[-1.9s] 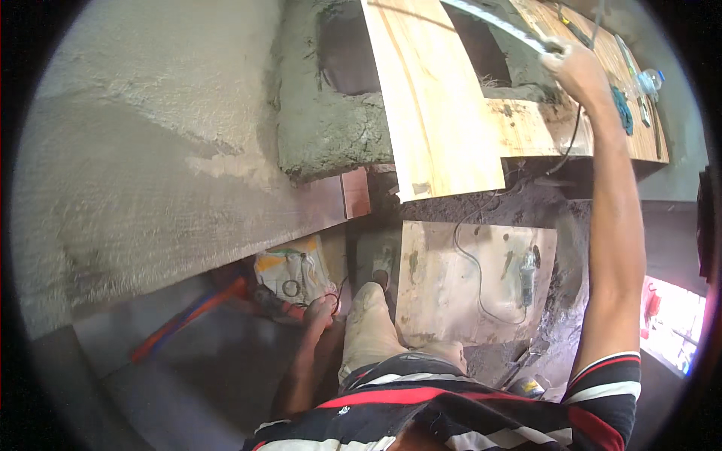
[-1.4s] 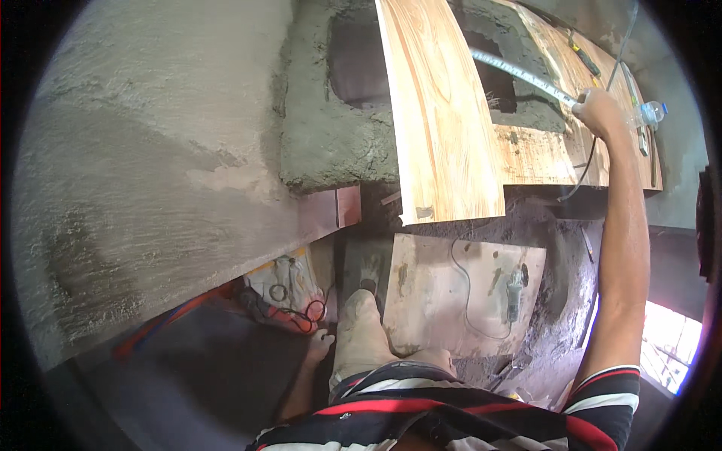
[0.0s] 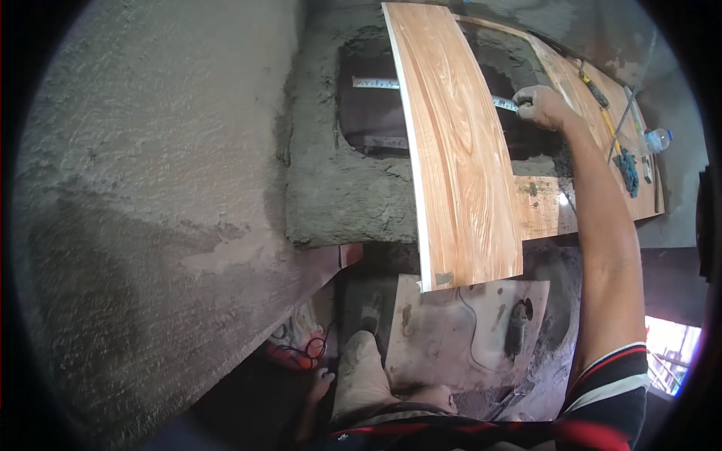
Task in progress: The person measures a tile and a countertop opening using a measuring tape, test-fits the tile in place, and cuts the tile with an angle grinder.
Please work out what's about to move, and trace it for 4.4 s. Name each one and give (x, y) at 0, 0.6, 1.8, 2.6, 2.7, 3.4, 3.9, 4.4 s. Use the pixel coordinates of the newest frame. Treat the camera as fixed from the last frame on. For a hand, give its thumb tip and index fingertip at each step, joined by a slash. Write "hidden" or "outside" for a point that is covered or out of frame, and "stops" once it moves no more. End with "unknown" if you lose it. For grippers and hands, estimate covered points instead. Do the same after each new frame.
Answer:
yellow and black tape measure: (527, 104) (513, 96) (512, 83) (510, 73) (508, 72) (505, 67) (517, 73) (523, 105)
right hand: (524, 112)/(520, 102) (511, 104)/(505, 90) (509, 92)/(505, 76) (506, 80)/(502, 64) (506, 78)/(501, 63) (502, 75)/(498, 59) (511, 80)/(506, 64) (524, 113)/(516, 99)

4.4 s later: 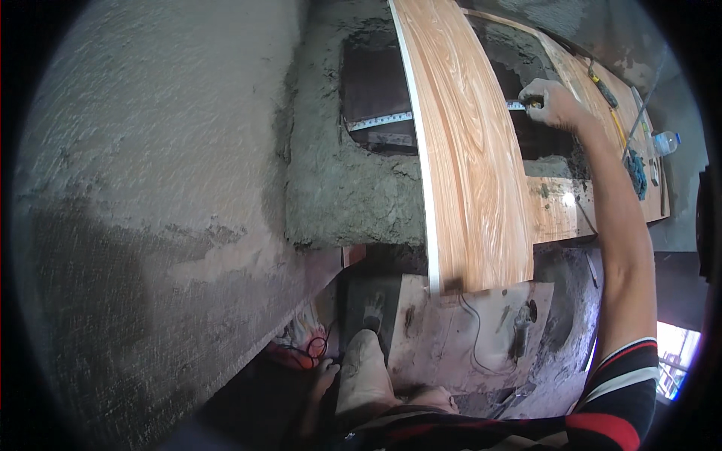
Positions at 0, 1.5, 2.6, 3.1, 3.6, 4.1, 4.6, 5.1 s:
yellow and black tape measure: (534, 103) (536, 114) (564, 98) (636, 210) (660, 356) hidden hidden hidden
left hand: (338, 365)/(332, 361) (336, 366)/(331, 360) (333, 367)/(329, 362) (343, 364)/(340, 358) (352, 350)/(346, 343) (357, 416)/(352, 414) (352, 409)/(347, 409) (349, 407)/(347, 407)
right hand: (534, 111)/(526, 96) (539, 124)/(530, 110) (568, 114)/(566, 101) (642, 156)/(643, 139) (655, 360)/(665, 334) (526, 408)/(530, 392) (492, 433)/(495, 429) (491, 411)/(493, 402)

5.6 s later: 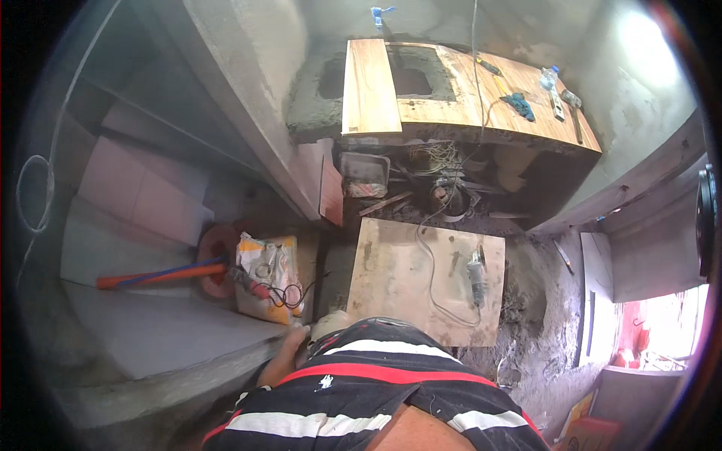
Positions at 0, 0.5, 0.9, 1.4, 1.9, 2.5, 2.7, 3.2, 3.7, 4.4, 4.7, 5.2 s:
right hand: (452, 378)/(457, 373) (445, 371)/(448, 363) (442, 369)/(444, 361) (442, 371)/(444, 364) (443, 374)/(445, 368) (441, 377)/(442, 371) (441, 377)/(442, 371) (440, 374)/(441, 368) (440, 372)/(439, 367) stops

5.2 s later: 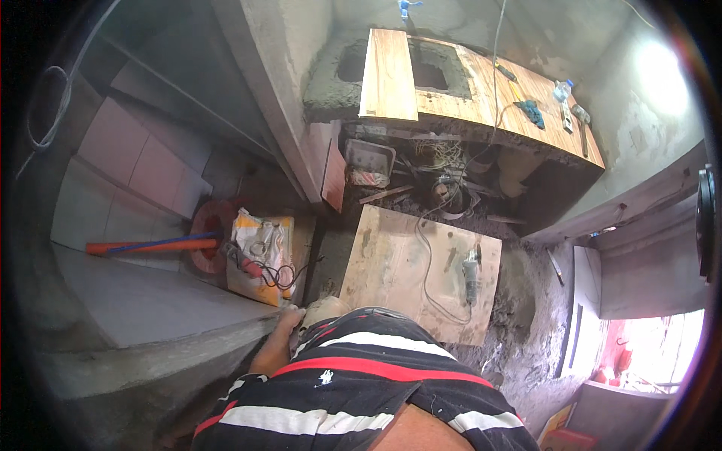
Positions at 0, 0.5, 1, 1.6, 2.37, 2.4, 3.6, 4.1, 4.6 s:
yellow and black tape measure: hidden hidden (423, 211) (406, 141) (396, 129) (396, 133) hidden hidden (441, 411)
long wood-grain tile: (388, 72) (388, 72) (388, 72) (390, 66) (388, 66) (389, 68) (397, 271) (388, 276) (393, 267)
left hand: (303, 312)/(300, 315) (295, 280)/(299, 279) (341, 110)/(340, 115) (367, 106)/(367, 112) (364, 79)/(366, 88) (364, 82)/(366, 91) (365, 296)/(364, 300) (365, 288)/(362, 296) (378, 274)/(371, 279)
right hand: (432, 360)/(431, 356) (441, 333)/(440, 330) (424, 186)/(417, 195) (412, 115)/(404, 124) (397, 105)/(394, 110) (396, 108)/(395, 114) (388, 374)/(390, 365) (417, 378)/(417, 377) (438, 405)/(438, 405)

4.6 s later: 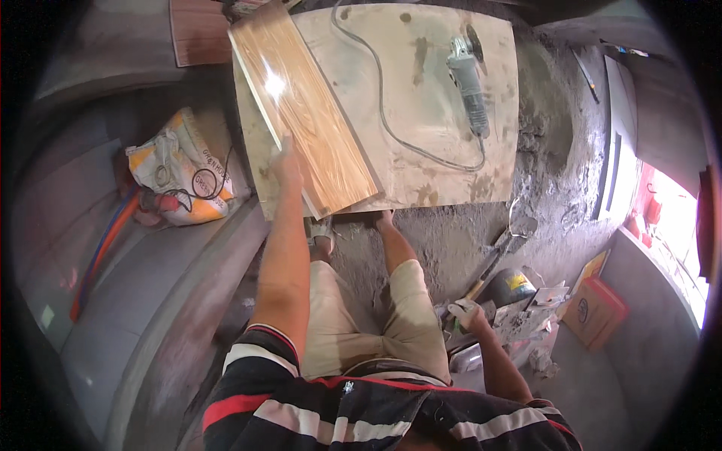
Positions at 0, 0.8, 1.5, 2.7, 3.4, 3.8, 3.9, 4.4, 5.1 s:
yellow and black tape measure: (457, 319) (453, 312) (465, 332) (519, 302) hidden hidden hidden hidden hidden
left hand: (288, 132)/(289, 141) (316, 239)/(308, 246) (280, 273)/(280, 274) (329, 313)/(325, 313) (327, 327)/(325, 328) (322, 316)/(320, 320) (321, 312)/(319, 317) (313, 310)/(311, 312) (299, 310)/(299, 315)
right hand: (452, 310)/(452, 307) (450, 294)/(444, 287) (460, 319)/(455, 309) (509, 295)/(508, 296) (500, 271)/(502, 264) (509, 275)/(507, 267) (510, 277)/(506, 271) (493, 292)/(494, 282) (481, 306)/(479, 294)

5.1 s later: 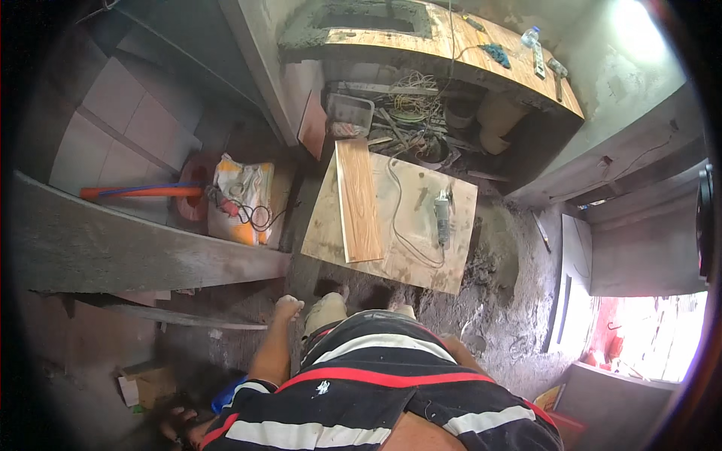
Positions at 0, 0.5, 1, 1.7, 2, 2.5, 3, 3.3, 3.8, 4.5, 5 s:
right hand: (430, 346)/(428, 342) (431, 333)/(436, 332) (431, 335)/(431, 332) (427, 334)/(435, 332) (428, 334)/(434, 329) (426, 332)/(434, 331) (426, 336)/(427, 332) (426, 333)/(434, 331) (425, 335)/(433, 333) (424, 335)/(431, 333) (418, 332)/(427, 324)

